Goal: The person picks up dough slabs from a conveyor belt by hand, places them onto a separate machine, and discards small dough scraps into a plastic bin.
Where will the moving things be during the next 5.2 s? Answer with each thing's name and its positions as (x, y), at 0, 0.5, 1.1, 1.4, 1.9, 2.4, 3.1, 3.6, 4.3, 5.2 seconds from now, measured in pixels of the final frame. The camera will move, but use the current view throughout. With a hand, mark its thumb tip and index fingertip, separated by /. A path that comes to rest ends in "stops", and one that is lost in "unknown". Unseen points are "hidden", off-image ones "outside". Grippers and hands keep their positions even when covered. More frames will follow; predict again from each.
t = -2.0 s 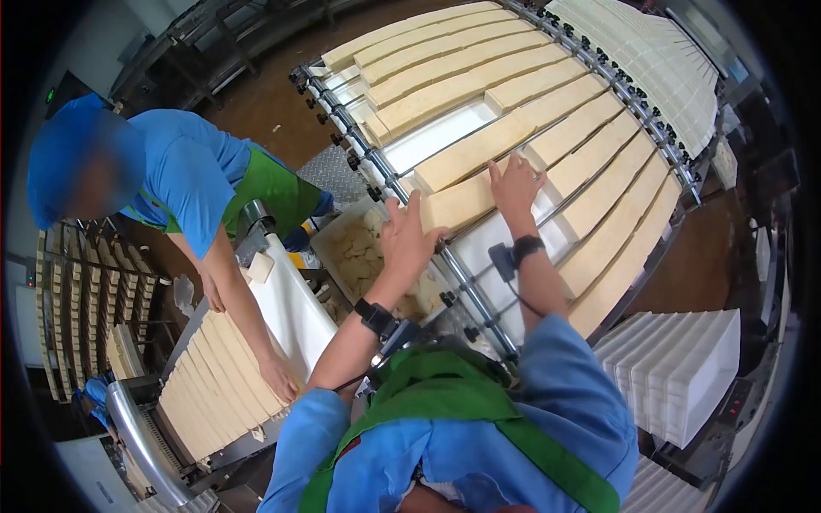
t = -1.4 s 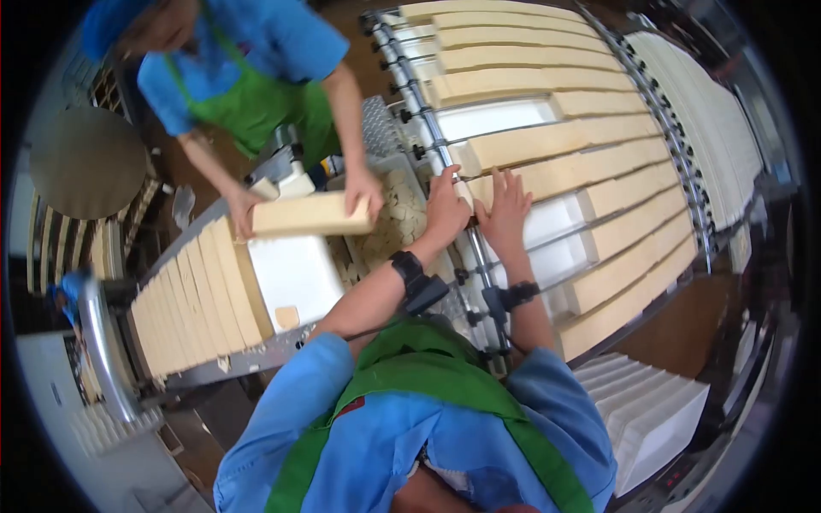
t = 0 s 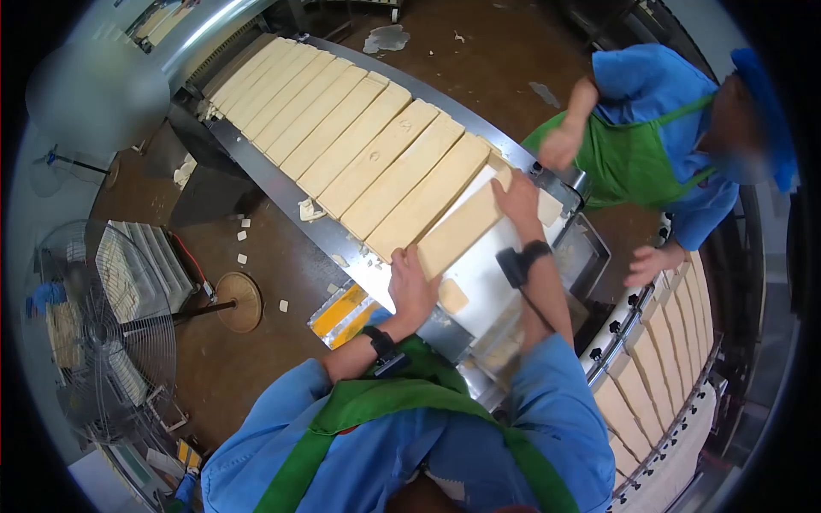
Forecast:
long dough slab: (464, 224) (533, 285) (608, 443) stops
long dough slab: (404, 176) (404, 176) (404, 176) (404, 176) (404, 176) (404, 176) (438, 205) (471, 227) (576, 353) (578, 465)
left hand: (437, 276)/(414, 246) (453, 293)/(453, 254) (570, 425)/(603, 411) (593, 417)/(611, 398) (583, 410)/(607, 398) (546, 348)/(564, 326) (413, 265)/(388, 234) (432, 268)/(415, 230) (499, 323)/(521, 291) (563, 441)/(583, 430)
right hand: (492, 181)/(511, 172) (549, 262)/(567, 262) (616, 439)/(615, 443) (606, 432)/(612, 441) (576, 416)/(599, 414) (582, 401)/(609, 400) (469, 162)/(484, 148) (514, 198)/(534, 193) (600, 354)/(612, 361) (574, 446)/(589, 451)

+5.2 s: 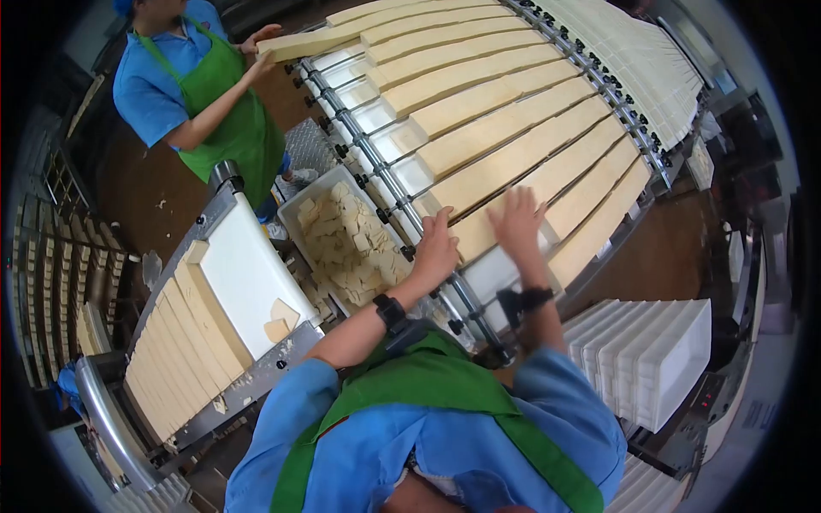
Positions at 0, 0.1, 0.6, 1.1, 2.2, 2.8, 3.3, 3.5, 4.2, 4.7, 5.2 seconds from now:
long dough slab: (491, 226) (493, 218) (506, 210) stops
dough slab section: (231, 353) (231, 353) (231, 353) (243, 341) (259, 318) (278, 287) (286, 288) (285, 291) (478, 285) (524, 291) (539, 276)
left hand: (455, 240)/(449, 208) (456, 243)/(451, 209) (380, 255)/(366, 219) (242, 362)/(221, 373) (259, 344)/(232, 348) (258, 326)/(234, 317) (254, 345)/(234, 334) (271, 330)/(257, 320) (456, 329)/(458, 296) (524, 329)/(524, 321) (536, 314)/(538, 300)
right hand: (490, 211)/(509, 188) (463, 236)/(476, 206) (459, 242)/(469, 205) (298, 254)/(287, 236) (232, 315)/(228, 304) (260, 294)/(267, 280) (262, 288)/(261, 274) (264, 291)/(264, 279) (506, 288)/(512, 275) (538, 276)/(543, 280) (547, 284)/(566, 269)

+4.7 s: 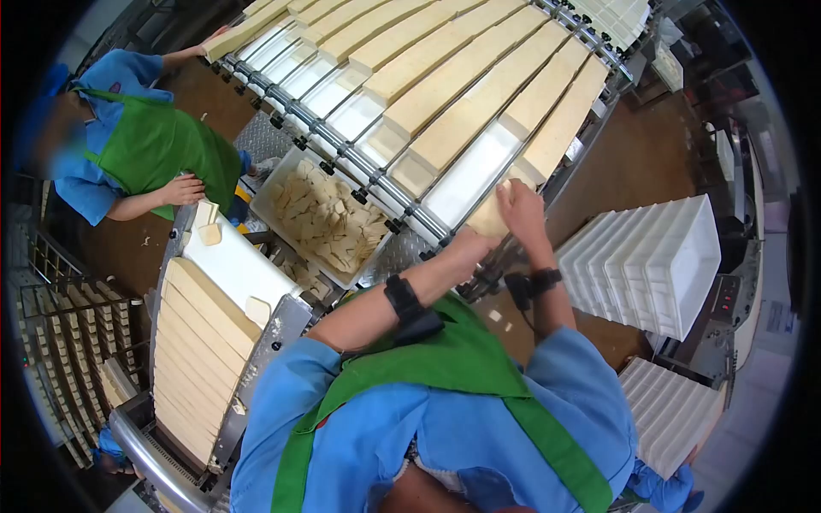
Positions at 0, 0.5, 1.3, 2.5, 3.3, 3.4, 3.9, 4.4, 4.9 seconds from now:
dough slab section: (498, 209) (509, 190) (540, 166) (540, 166) (540, 166) (540, 166) (540, 166) hidden hidden
long dough slab: (213, 308) (213, 308) (218, 289) (239, 262) (430, 162) (458, 171) (476, 173) (479, 163) (478, 149)
long dough slab: (203, 326) (203, 326) (203, 326) (203, 326) (203, 326) (203, 326) (203, 326) (203, 326) (219, 298)
small dough scrap: hidden hidden hidden hidden hidden hidden hidden (397, 200) (280, 284)
left hand: (501, 244)/(500, 237) (511, 226)/(511, 212) (263, 330)/(242, 347) (257, 297)/(225, 311) (384, 235)/(356, 191) (418, 234)/(397, 190) (449, 202)/(428, 167) (381, 210)/(363, 184) (245, 346)/(228, 366)
right hand: (501, 186)/(510, 189) (513, 190)/(529, 170) (291, 218)/(271, 197) (194, 231)/(200, 210) (483, 106)/(498, 99) (505, 112)/(518, 106) (483, 151)/(503, 131) (443, 215)/(447, 175) (216, 277)/(200, 263)

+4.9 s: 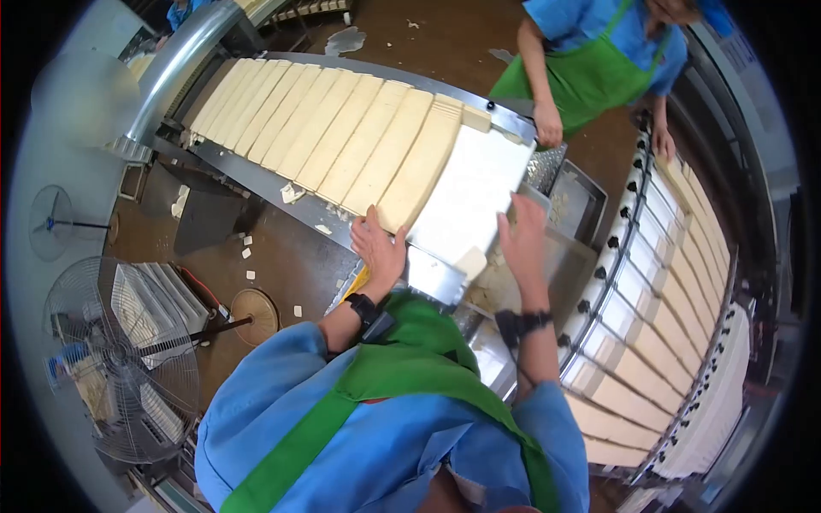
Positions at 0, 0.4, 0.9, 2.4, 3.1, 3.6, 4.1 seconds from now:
long dough slab: (421, 164) (423, 169) (444, 184) (528, 423) (523, 434) (516, 430) (511, 427)
left hand: (399, 229)/(370, 208) (405, 222)/(375, 196) (416, 224)/(391, 193) (495, 421)/(537, 407) (506, 444)/(520, 426) (505, 432)/(512, 414) (506, 428)/(512, 413)
right hand: (500, 216)/(514, 194) (436, 116)/(448, 100) (457, 126)/(473, 119) (570, 448)/(574, 453) (540, 446)/(551, 449) (525, 439)/(538, 447) (535, 435)/(543, 447)

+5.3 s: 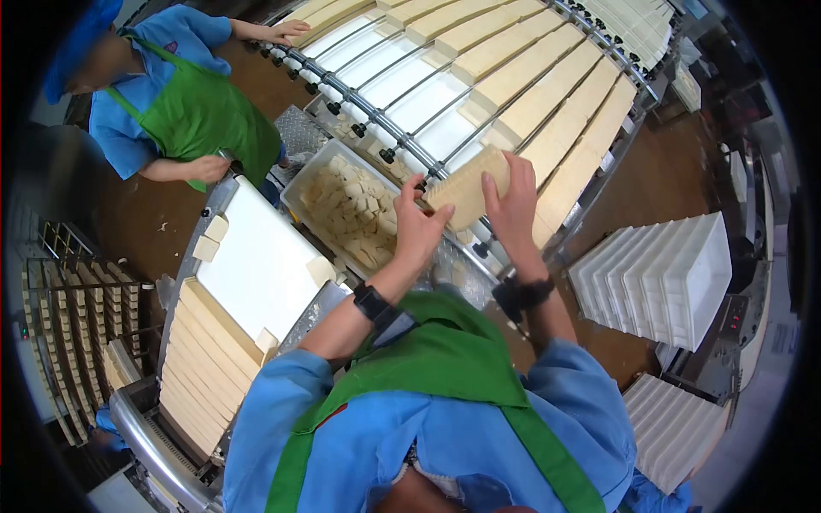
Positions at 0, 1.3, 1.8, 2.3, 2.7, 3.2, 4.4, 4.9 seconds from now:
long dough slab: (468, 189) (477, 147) (488, 142) (508, 125) hidden hidden (502, 65) (502, 65)
long dough slab: hidden (210, 345) (210, 345) (210, 345) (210, 345) (203, 348) (236, 280) (333, 107)
small dough scrap: hidden hidden hidden (429, 158) (292, 317) stops
left hand: (448, 209)/(419, 176) (475, 165)/(458, 157) (477, 160)/(470, 171) (413, 173)/(400, 156) (257, 345)/(238, 362) (245, 363)/(232, 380) (264, 323)/(234, 323) (314, 179)/(288, 144)
right hand: (488, 174)/(504, 153) (476, 141)/(497, 129) (489, 157)/(503, 134) (479, 161)/(487, 124) (343, 178)/(331, 151) (192, 313)/(179, 306) (245, 246)/(248, 219) (377, 65)/(392, 49)

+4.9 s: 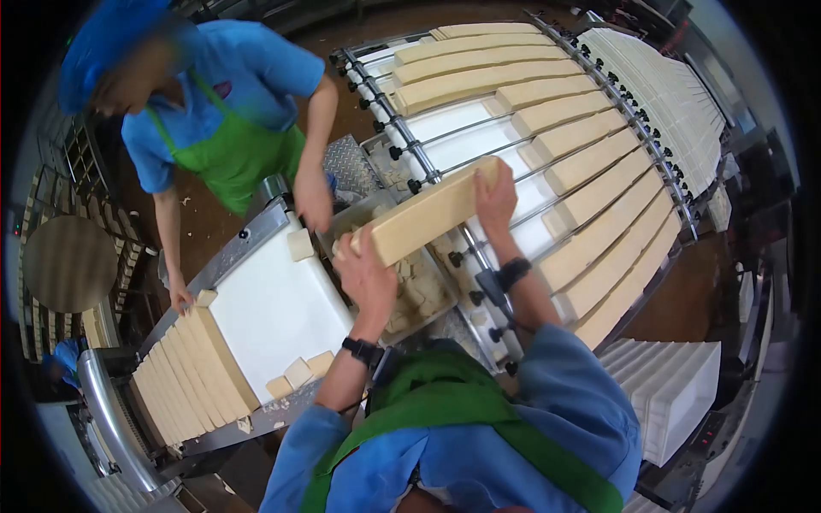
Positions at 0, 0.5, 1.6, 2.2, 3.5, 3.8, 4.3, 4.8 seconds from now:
long dough slab: (430, 212) (479, 175) (494, 171) (507, 168) hidden (501, 168) stops
long dough slab: (200, 372) (200, 372) (200, 372) (200, 372) (218, 368) (250, 341) (302, 309) (504, 207)
left hand: (382, 267)/(368, 226) (456, 204)/(442, 163) (404, 223)/(383, 201) (286, 361)/(265, 355) (243, 396)/(223, 405) (263, 384)/(233, 376) (295, 351)/(260, 335) (474, 241)/(457, 201)
right hand: (478, 170)/(496, 157) (500, 149)/(522, 151) (448, 191)/(440, 176) (429, 188)/(430, 158) (204, 328)/(195, 308) (255, 294)/(259, 264) (322, 271)/(342, 239) (537, 171)/(551, 168)

